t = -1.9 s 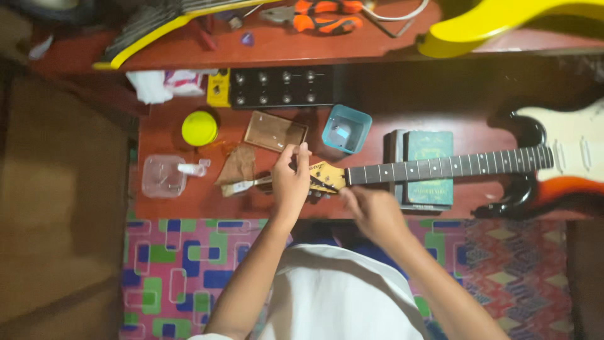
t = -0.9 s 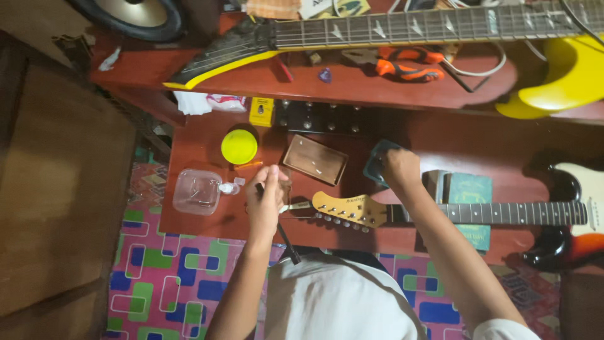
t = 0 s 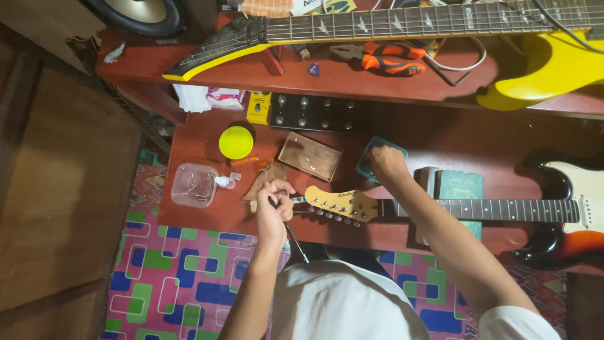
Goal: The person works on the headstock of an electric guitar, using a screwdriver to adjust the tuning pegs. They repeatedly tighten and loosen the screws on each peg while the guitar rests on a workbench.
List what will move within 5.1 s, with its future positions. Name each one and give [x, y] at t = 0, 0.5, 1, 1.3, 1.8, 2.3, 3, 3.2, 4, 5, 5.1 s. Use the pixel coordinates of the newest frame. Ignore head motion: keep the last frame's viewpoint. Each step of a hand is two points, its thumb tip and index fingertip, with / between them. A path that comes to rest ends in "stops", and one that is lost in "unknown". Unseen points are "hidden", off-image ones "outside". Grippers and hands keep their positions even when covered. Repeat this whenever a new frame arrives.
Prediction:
black T-handle socket wrench: [291, 233] [295, 246] [310, 256] [305, 261] [314, 265] [316, 259] [321, 215] [325, 216] [321, 216] [323, 220] [325, 220]
small metal tuner nut: hidden [373, 159] [341, 196] [333, 201] [337, 208] [333, 206] [333, 207] hidden hidden hidden hidden
left hand: [269, 181]/[291, 190] [272, 185]/[298, 197] [338, 199]/[338, 192] [338, 206]/[335, 199] [338, 209]/[336, 203] [332, 209]/[332, 204] [331, 208]/[331, 204] [332, 211]/[333, 207] [331, 210]/[333, 205] [332, 211]/[334, 203] [337, 215]/[334, 206]
right hand: [378, 160]/[376, 164] [377, 160]/[376, 161] [344, 202]/[342, 193] [338, 209]/[336, 200] [341, 213]/[339, 206] [336, 211]/[332, 205] [337, 207]/[332, 203] [342, 206]/[335, 204] [340, 211]/[343, 206] [343, 215]/[342, 202] [345, 212]/[343, 202]

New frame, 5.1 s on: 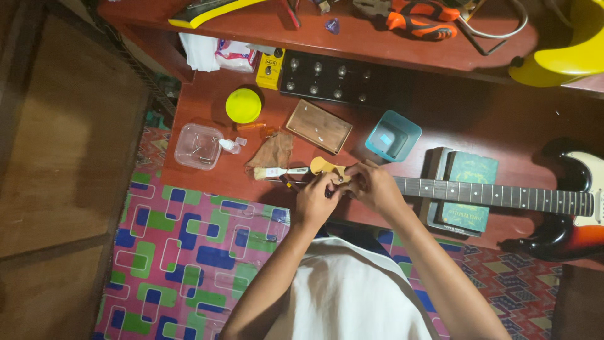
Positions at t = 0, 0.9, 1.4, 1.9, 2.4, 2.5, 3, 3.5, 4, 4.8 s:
black T-handle socket wrench: [328, 193] [317, 200] [321, 198] [330, 193] stops
left hand: [341, 189]/[339, 179] [327, 192]/[327, 186] [330, 191]/[332, 182] [336, 187]/[339, 172] [337, 186]/[338, 178] [337, 183]/[341, 176] [339, 183]/[345, 178] [338, 186]/[339, 174] [338, 183]/[342, 180] [344, 183]/[346, 180]
right hand: [350, 186]/[348, 176] [340, 187]/[344, 182] [342, 189]/[346, 182] [355, 194]/[356, 179] [353, 195]/[353, 185] [351, 195]/[351, 186] [350, 194]/[352, 187] [350, 193]/[348, 184] [352, 203]/[347, 195] [328, 237]/[326, 224]

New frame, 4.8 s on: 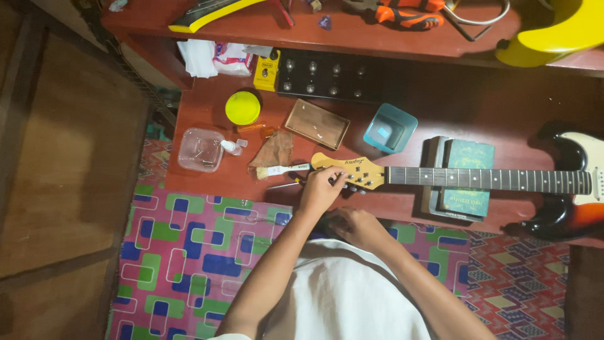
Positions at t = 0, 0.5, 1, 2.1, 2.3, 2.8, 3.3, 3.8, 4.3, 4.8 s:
black T-handle socket wrench: [331, 182] [328, 206] [342, 173] [348, 163] [344, 160] [346, 165] [350, 174] [342, 194] [349, 158] [354, 175]
left hand: [345, 176]/[347, 173] [302, 156]/[317, 160] [326, 132]/[345, 146] [356, 174]/[339, 163] [339, 181]/[336, 168] [324, 167]/[334, 162] [341, 118]/[352, 123] [372, 129]/[375, 126] [330, 169]/[330, 152] [325, 140]/[336, 127]
right hand: [332, 230]/[329, 217] [319, 236]/[316, 190] [359, 187]/[355, 176] [342, 180]/[340, 174] [340, 177]/[341, 170] [348, 138]/[358, 143] [358, 198]/[356, 193] [332, 165]/[345, 155] [340, 152]/[353, 116] [373, 174]/[371, 176]

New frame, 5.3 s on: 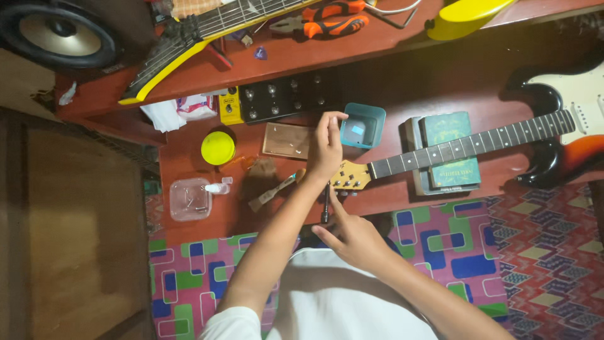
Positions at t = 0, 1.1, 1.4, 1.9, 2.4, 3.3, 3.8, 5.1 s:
black T-handle socket wrench: [327, 198] [268, 202] [257, 169] [271, 172] [322, 163] [266, 195] [282, 195] [298, 195]
small metal tuner nut: hidden hidden hidden hidden [352, 137] [299, 182] [305, 185] hidden
left hand: [333, 119]/[344, 119] [237, 142]/[264, 141] [253, 146]/[273, 141] [270, 154]/[286, 148] [341, 139]/[347, 132] [299, 185]/[297, 181] [305, 188]/[304, 186] [300, 198]/[305, 184]
right hand: [314, 231]/[330, 189] [371, 133]/[369, 132] [359, 140]/[362, 139] [360, 140]/[365, 144] [361, 143]/[354, 139] [300, 184]/[298, 181] [305, 188]/[303, 185] [311, 193]/[314, 187]

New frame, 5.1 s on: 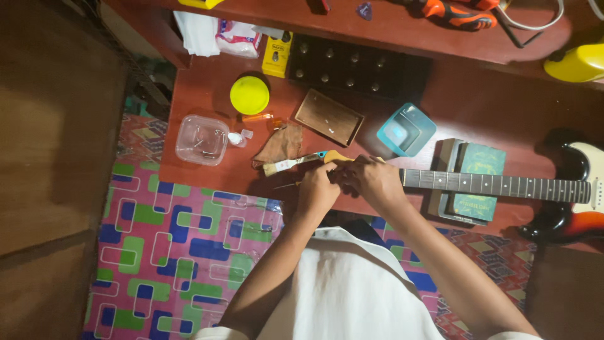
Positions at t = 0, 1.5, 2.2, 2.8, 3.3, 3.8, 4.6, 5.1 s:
black T-handle socket wrench: [331, 177] [343, 174] stops
left hand: [334, 181]/[341, 169] [347, 176]/[343, 169] [350, 179]/[350, 167] [350, 177]/[351, 172] [354, 181]/[352, 171] [350, 176]/[349, 171] [347, 176]/[352, 173] [345, 177]/[352, 166]
right hand: [346, 179]/[351, 175] [364, 184]/[367, 175] [364, 184]/[369, 174] [361, 186]/[369, 179] [362, 187]/[366, 176] [365, 190]/[368, 175] [359, 188]/[361, 172] [360, 188]/[362, 174]

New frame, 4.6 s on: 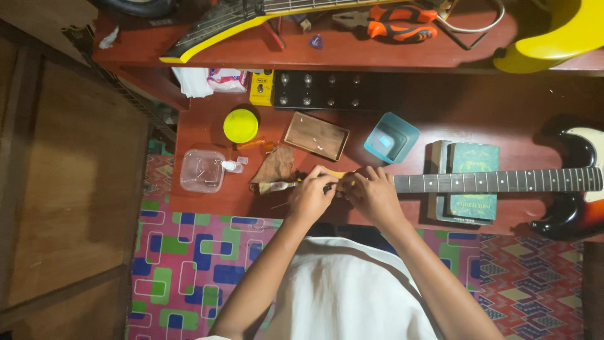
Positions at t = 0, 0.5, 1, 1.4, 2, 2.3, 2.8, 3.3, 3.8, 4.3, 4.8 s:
black T-handle socket wrench: [327, 189] [326, 188] [323, 186] [322, 185] [285, 197] [320, 207] [377, 180] [361, 178] [362, 181] [349, 183] [345, 170]
left hand: [333, 187]/[337, 184] [331, 189]/[336, 177] [332, 190]/[332, 182] [332, 189]/[333, 180] [293, 150]/[308, 145] [312, 144]/[325, 144] [329, 193]/[329, 182] [327, 185]/[330, 180] [330, 187]/[334, 179] [325, 185]/[334, 178] [319, 187]/[318, 182]
right hand: [348, 198]/[348, 182] [350, 198]/[349, 184] [352, 200]/[349, 186] [352, 200]/[350, 186] [347, 201]/[339, 181] [335, 205]/[333, 178] [356, 182]/[354, 179] [343, 180]/[344, 176] [341, 182]/[342, 178] [336, 182]/[336, 180] [332, 186]/[333, 188]

